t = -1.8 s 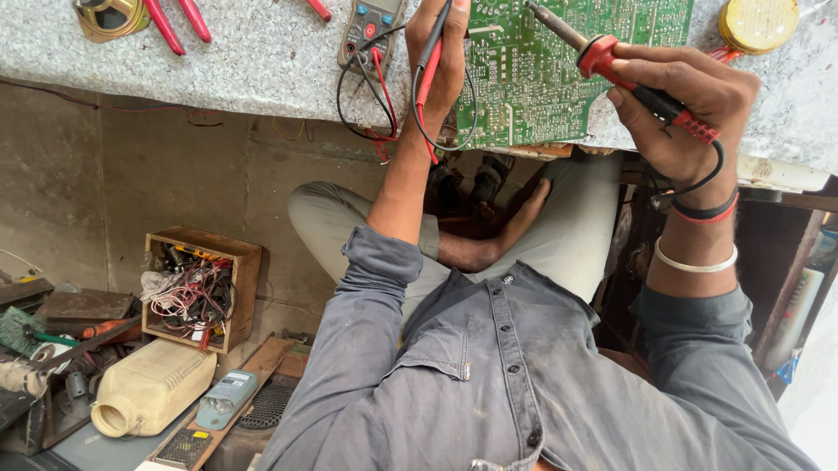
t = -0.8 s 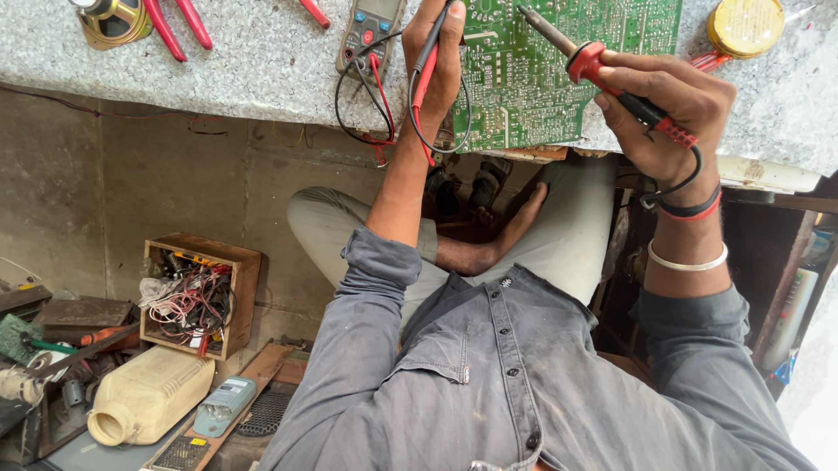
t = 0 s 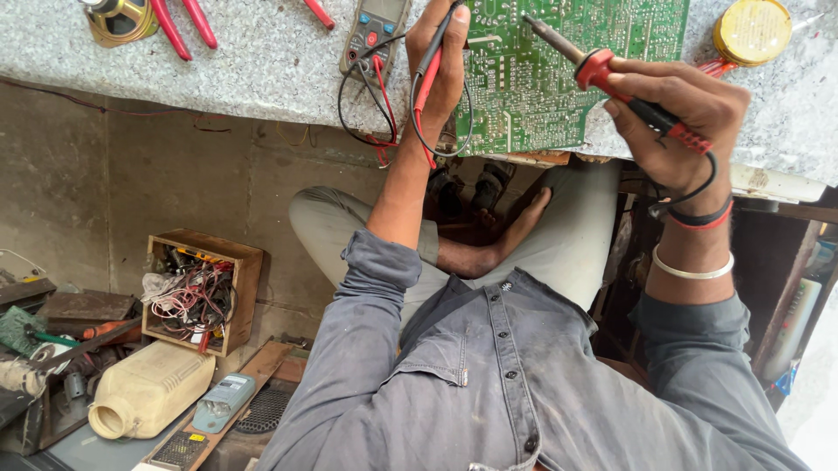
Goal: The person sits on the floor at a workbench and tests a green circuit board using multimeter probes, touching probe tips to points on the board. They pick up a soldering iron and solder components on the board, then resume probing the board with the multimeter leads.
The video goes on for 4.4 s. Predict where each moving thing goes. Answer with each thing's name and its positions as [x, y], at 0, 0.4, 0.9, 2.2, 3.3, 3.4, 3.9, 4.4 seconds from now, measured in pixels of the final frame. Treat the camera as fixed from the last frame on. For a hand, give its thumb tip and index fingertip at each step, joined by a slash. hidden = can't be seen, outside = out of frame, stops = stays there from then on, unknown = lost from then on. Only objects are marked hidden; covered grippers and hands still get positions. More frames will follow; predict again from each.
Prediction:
red and black soldering iron: [611, 80] [608, 77] [605, 80] [610, 78] [601, 66] [601, 68] [604, 59] [604, 57]
right hand: [611, 99]/[615, 79] [609, 98]/[612, 80] [606, 101]/[610, 83] [609, 99]/[611, 80] [600, 85]/[604, 68] [603, 84]/[604, 67] [606, 78]/[607, 61] [604, 74]/[606, 56]

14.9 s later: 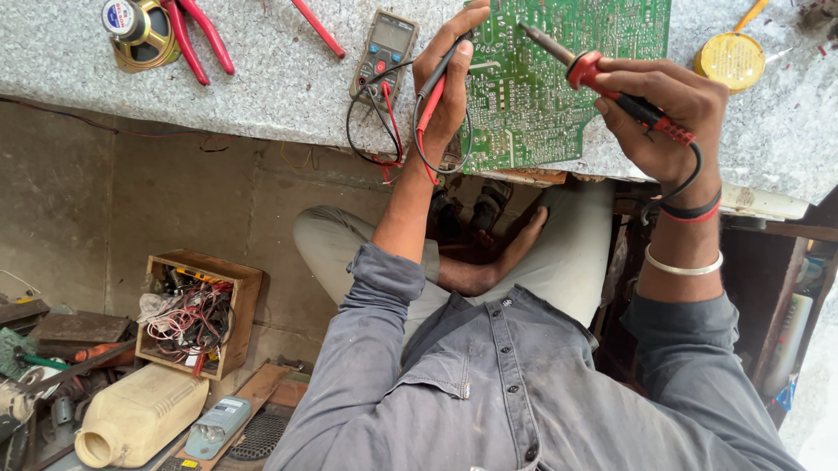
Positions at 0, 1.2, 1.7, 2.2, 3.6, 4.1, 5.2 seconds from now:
red and black soldering iron: [600, 81] outside [828, 87] [822, 95] stops
green circuit board: [546, 79] [578, 84] [589, 68] [589, 68] [583, 73] [567, 77] [566, 73]
red multimeter probe: [431, 103] [413, 116] [426, 96] [436, 104] [506, 35] [502, 26] [499, 38]
black multimeter probe: [441, 68] [427, 79] [447, 63] [462, 73] [610, 87] [620, 88] [638, 66]
left hand: [463, 46]/[482, 14] [446, 53]/[475, 12] [446, 55]/outside [489, 58]/outside [490, 62]/[503, 23] [489, 55]/[498, 18] [493, 53]/[506, 19]
right hand: [600, 98]/[603, 80] outside [816, 108]/[832, 77] [503, 58]/[488, 17] [592, 49]/[590, 45] [597, 59]/[588, 60] [607, 31]/[610, 23]

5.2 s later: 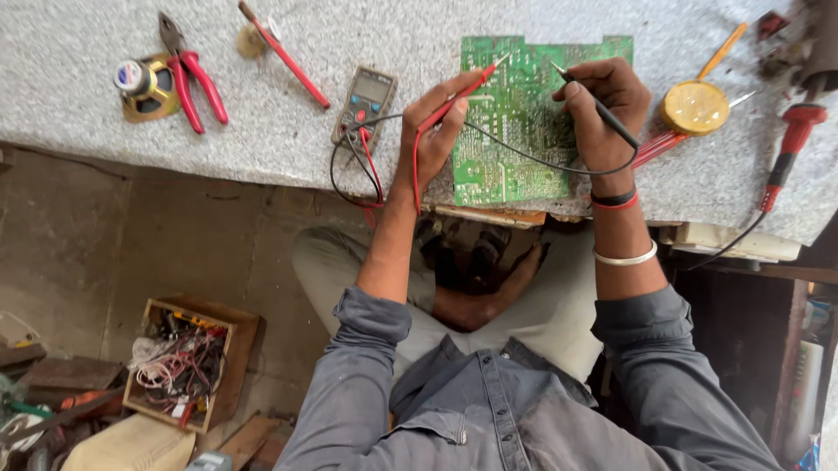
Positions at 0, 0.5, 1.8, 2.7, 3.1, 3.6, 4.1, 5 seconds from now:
red multimeter probe: [469, 89] [464, 105] [469, 108] [468, 107] [466, 110] [464, 106] [464, 104] [489, 66]
black multimeter probe: [605, 113] [589, 119] [607, 114] [622, 130] [630, 136] [597, 144] [594, 144] [590, 143]
left hand: [464, 102]/[474, 72] [465, 111]/[477, 86] [467, 115]/[474, 93] [466, 114]/[473, 92] [464, 117]/[472, 94] [464, 111]/[472, 86] [465, 109]/[473, 85] [493, 54]/[508, 56]
right hand: [571, 81]/[575, 74] [556, 97]/[556, 80] [588, 89]/[587, 71] [600, 99]/[586, 98] [603, 111]/[586, 111] [558, 125]/[551, 119] [550, 129]/[543, 125] [549, 135]/[541, 126]

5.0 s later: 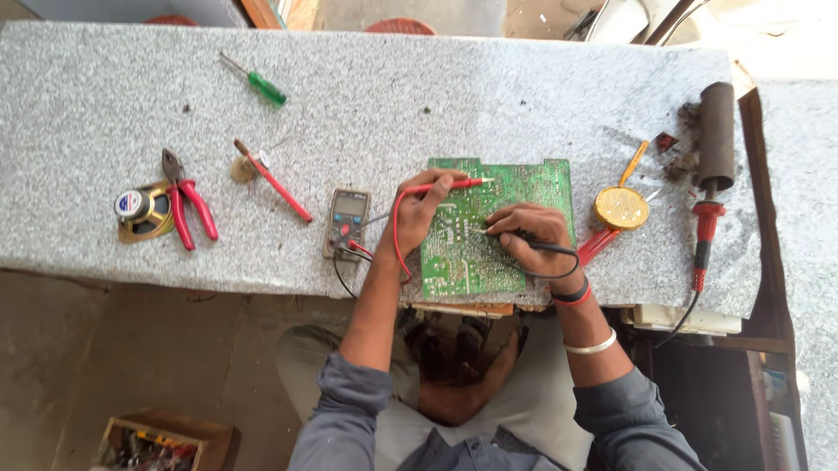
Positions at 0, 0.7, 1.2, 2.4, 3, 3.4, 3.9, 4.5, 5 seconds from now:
green circuit board: [492, 222] [492, 222] [475, 252] [478, 244] [477, 244] [475, 244] [477, 245] [480, 235] [479, 236]
red multimeter probe: [448, 186] [438, 202] [436, 208] [440, 202] [439, 199] [439, 199] [435, 198] [430, 191] [430, 192]
black multimeter probe: [540, 245] [505, 251] [513, 241] [544, 231] [529, 234] [526, 237] [537, 234] [540, 239] [529, 242]
left hand: [450, 178]/[463, 177] [438, 199]/[446, 197] [452, 212]/[454, 205] [443, 202]/[451, 200] [442, 197]/[453, 194] [440, 201]/[451, 196] [438, 196]/[449, 194] stops
right hand: [505, 239]/[497, 232] [473, 246]/[462, 236] [473, 232]/[474, 223] [508, 212]/[506, 211] [492, 215]/[494, 213] [485, 219]/[488, 216] [496, 215]/[497, 216] [502, 222]/[494, 220] [485, 226]/[480, 222]

